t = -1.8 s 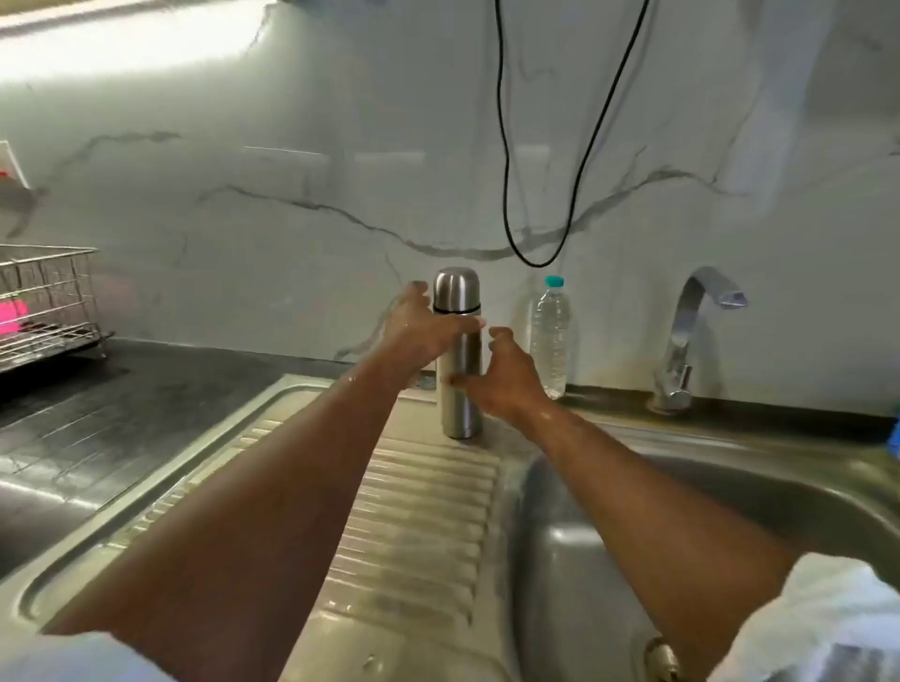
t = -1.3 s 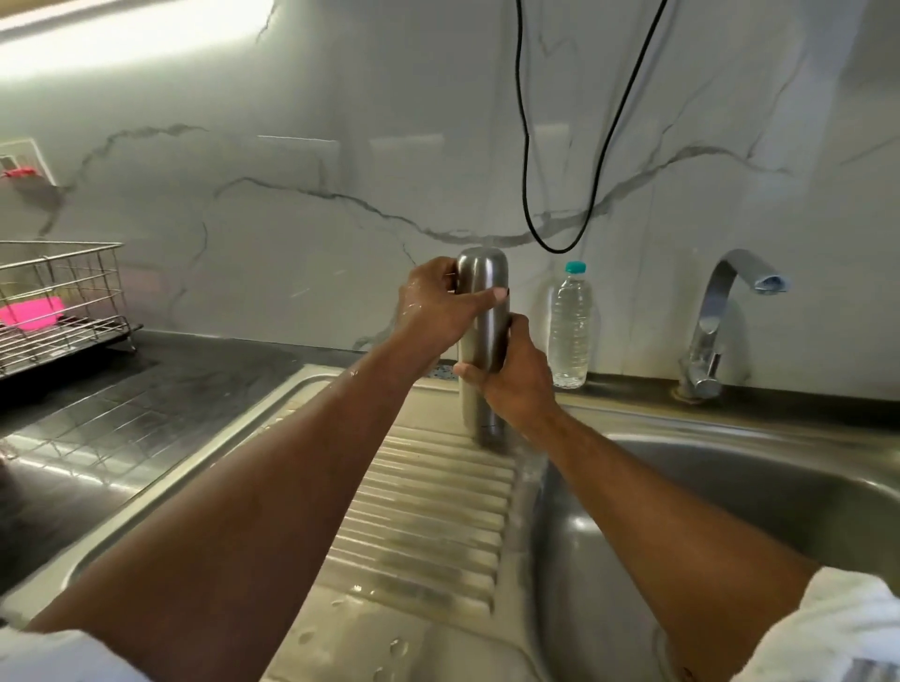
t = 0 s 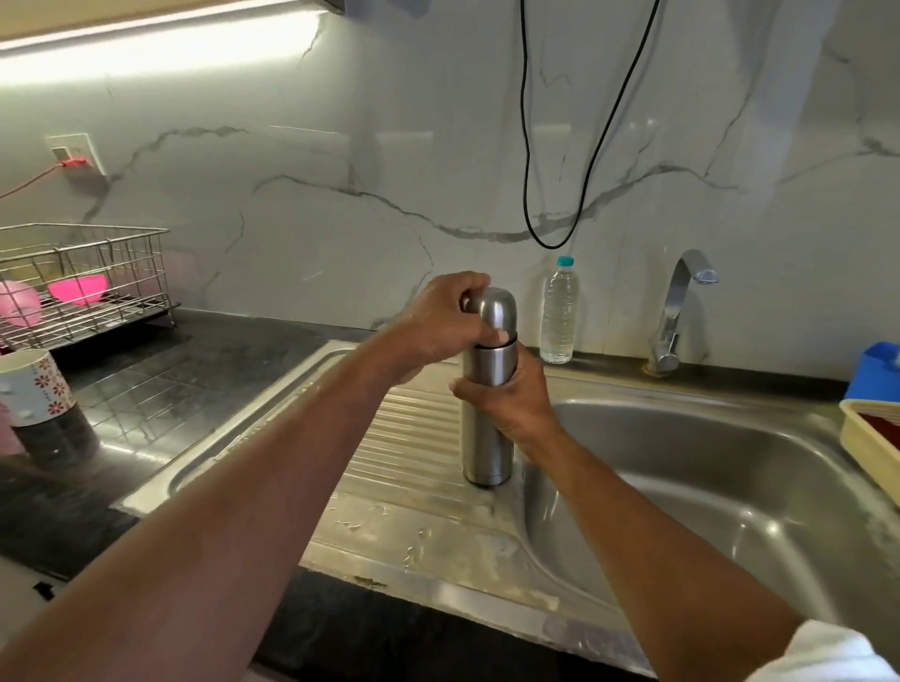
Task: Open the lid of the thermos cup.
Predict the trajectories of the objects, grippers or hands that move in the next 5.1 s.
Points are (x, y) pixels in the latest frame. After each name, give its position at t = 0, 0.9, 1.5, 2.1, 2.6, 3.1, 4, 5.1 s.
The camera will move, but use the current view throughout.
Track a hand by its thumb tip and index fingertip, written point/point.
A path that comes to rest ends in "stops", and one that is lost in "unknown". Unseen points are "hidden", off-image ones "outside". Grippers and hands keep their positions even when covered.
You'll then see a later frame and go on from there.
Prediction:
steel cup lid with black interior: (491, 314) (493, 325) (489, 321) (404, 370) (403, 475) stops
left hand: (503, 342)/(486, 283) (533, 312)/(486, 287) (532, 319)/(481, 285) (431, 387)/(408, 376) (426, 503)/(391, 457) (446, 407)/(422, 342) (526, 313)/(481, 307) (533, 349)/(515, 292)

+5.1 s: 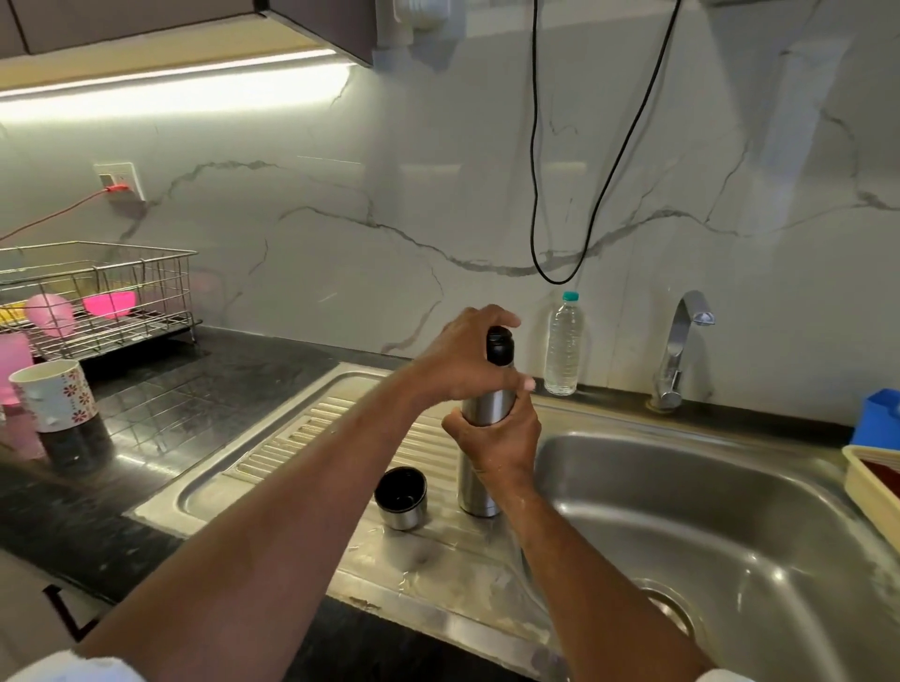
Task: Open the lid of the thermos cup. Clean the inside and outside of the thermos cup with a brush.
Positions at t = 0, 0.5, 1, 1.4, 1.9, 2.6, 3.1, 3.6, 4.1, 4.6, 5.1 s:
stainless steel thermos body: (484, 447) (483, 443) (485, 432) (490, 428) (486, 425) (555, 427) (716, 512) (729, 544) (712, 519) (678, 508) (702, 512)
black thermos stopper: (498, 346) (493, 341) (463, 302) (423, 412) (434, 455) (445, 460) stops
left hand: (532, 381)/(517, 326) (526, 361)/(487, 328) (482, 299)/(450, 290) (438, 422)/(419, 403) (433, 470)/(423, 438) (498, 429)/(493, 400) (558, 467)/(539, 443) (563, 484)/(542, 451) (568, 490)/(543, 450) (568, 485)/(545, 446) (706, 503)/(667, 463)
right hand: (449, 416)/(485, 383) (448, 416)/(485, 386) (448, 417)/(486, 383) (456, 417)/(492, 384) (452, 415)/(488, 382) (522, 447)/(557, 397) (700, 547)/(684, 481) (736, 592)/(700, 537) (701, 553)/(689, 525) (678, 557)/(681, 504) (676, 541)/(688, 494)

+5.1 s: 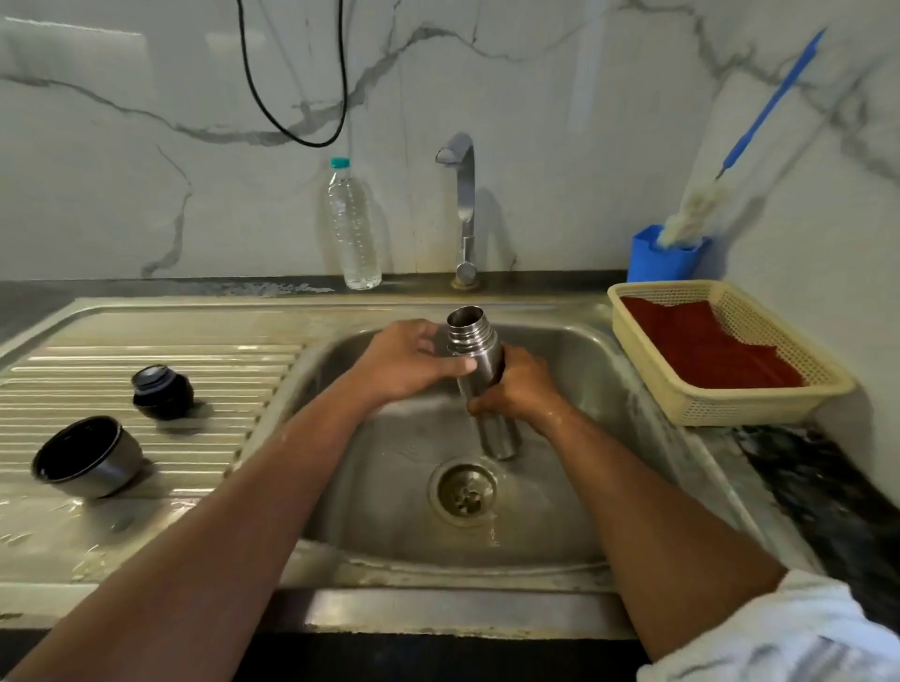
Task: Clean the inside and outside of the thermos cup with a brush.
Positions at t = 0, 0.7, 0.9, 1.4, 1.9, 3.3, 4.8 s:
stainless steel thermos body: (484, 382) (489, 395) (489, 393) (489, 393) (491, 390) (489, 392) (493, 403)
blue and white bottle brush: (719, 176) (719, 176) (719, 176) (719, 169) (724, 148) (598, 168) (500, 313)
left hand: (476, 373)/(450, 340) (507, 380)/(489, 338) (506, 379)/(487, 337) (502, 374)/(489, 334) (501, 373)/(488, 332) (510, 375)/(488, 333) (517, 411)/(507, 352)
right hand: (462, 417)/(479, 367) (525, 374)/(528, 347) (551, 348)/(544, 312) (711, 136)/(780, 143) (765, 77)/(774, 90) (671, 95)/(670, 86) (502, 290)/(504, 277)

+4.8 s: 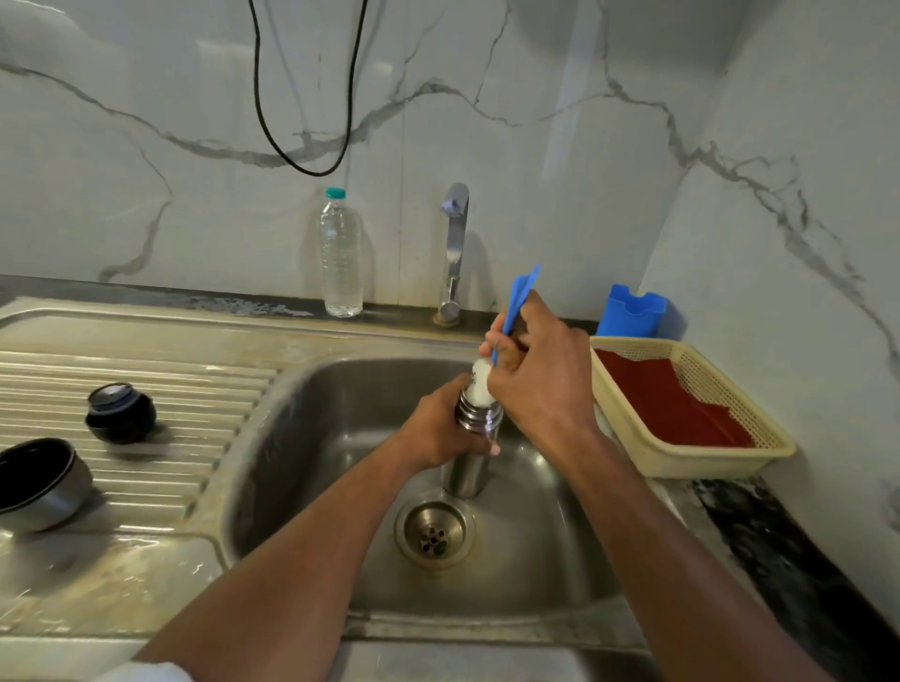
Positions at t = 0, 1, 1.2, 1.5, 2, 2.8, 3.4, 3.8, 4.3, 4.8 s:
stainless steel thermos body: (471, 443) (456, 423) (445, 405) (436, 405) (425, 402) (434, 405) stops
blue and white bottle brush: (494, 360) (506, 368) (516, 353) (496, 362) (508, 356) (485, 369) (486, 355) (496, 347) (500, 339) (511, 335)
left hand: (494, 452)/(486, 393) (500, 433)/(488, 383) (492, 426)/(478, 370) (483, 423)/(469, 366) (475, 425)/(462, 368) (475, 427)/(464, 372) (481, 415)/(462, 360) (480, 420)/(463, 363) stops
right hand: (494, 337)/(498, 325) (536, 309)/(573, 263) (553, 306)/(624, 227) (534, 311)/(614, 238) (555, 299)/(570, 289) (523, 312)/(533, 309) (499, 300)/(540, 301) (516, 288)/(562, 304) (523, 289)/(543, 280) (537, 279)/(571, 290)

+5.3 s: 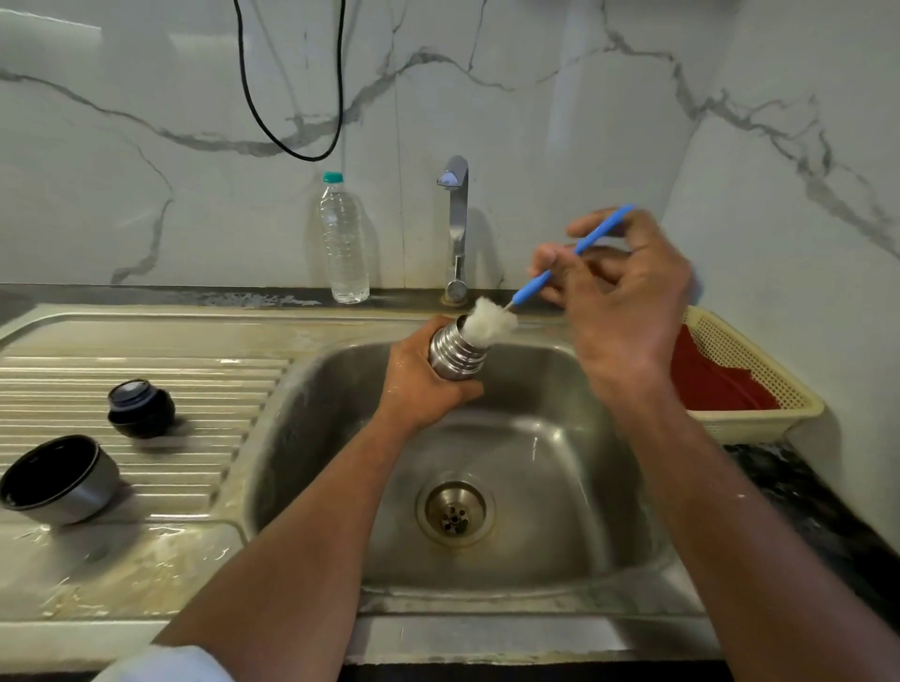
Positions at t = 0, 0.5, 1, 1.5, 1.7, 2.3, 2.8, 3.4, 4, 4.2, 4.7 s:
blue and white bottle brush: (509, 305) (481, 333) (496, 326) (501, 320) (508, 308) (511, 312) (507, 316) (533, 344) (559, 364) (574, 366) (594, 378)
left hand: (484, 389)/(463, 338) (489, 393)/(467, 339) (483, 398)/(462, 346) (488, 397)/(468, 344) (487, 390)/(467, 337) (490, 401)/(473, 347) (492, 397)/(476, 349) (494, 418)/(486, 357) (480, 417)/(481, 360) (484, 415)/(476, 352) (464, 417)/(469, 356)
right hand: (546, 256)/(573, 243) (504, 278)/(533, 279) (537, 264)/(548, 253) (521, 261)/(542, 260) (542, 256)/(553, 233) (534, 242)/(574, 254) (562, 261)/(556, 243) (545, 347)/(551, 318) (612, 371)/(613, 382) (621, 370)/(630, 384) (626, 378)/(647, 397)

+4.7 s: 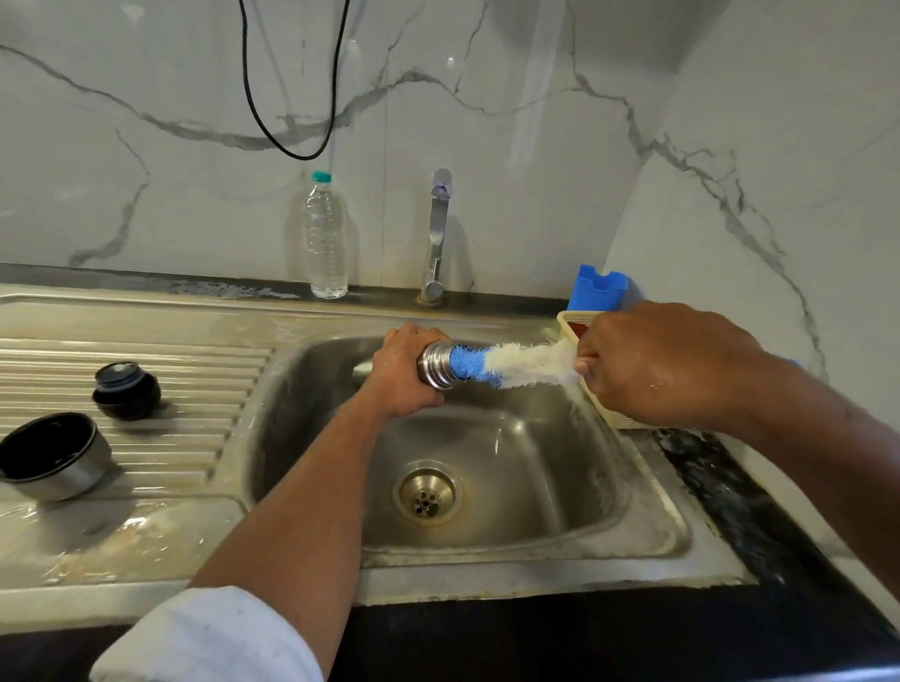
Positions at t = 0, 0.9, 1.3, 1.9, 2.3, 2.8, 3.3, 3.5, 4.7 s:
stainless steel thermos body: (408, 370) (400, 386) (399, 398) (402, 396) (404, 397) (397, 392) (403, 397) stops
blue and white bottle brush: (565, 364) (470, 375) (469, 397) (493, 425) (491, 425) (465, 402) (496, 426) (462, 404) (497, 427)
left hand: (442, 405)/(448, 350) (420, 372)/(372, 343) (413, 386)/(366, 361) (408, 392)/(376, 355) (403, 400)/(385, 365) (409, 373)/(376, 361) (390, 394)/(383, 377) (386, 391)/(378, 373) (396, 399)/(378, 374)
right hand: (591, 364)/(607, 379) (480, 390)/(481, 405) (482, 417)/(485, 428) (493, 435)/(498, 428) (500, 437)/(503, 453) (485, 413)/(481, 436) (503, 437)/(503, 444) (478, 413)/(477, 432) (506, 437)/(506, 438)

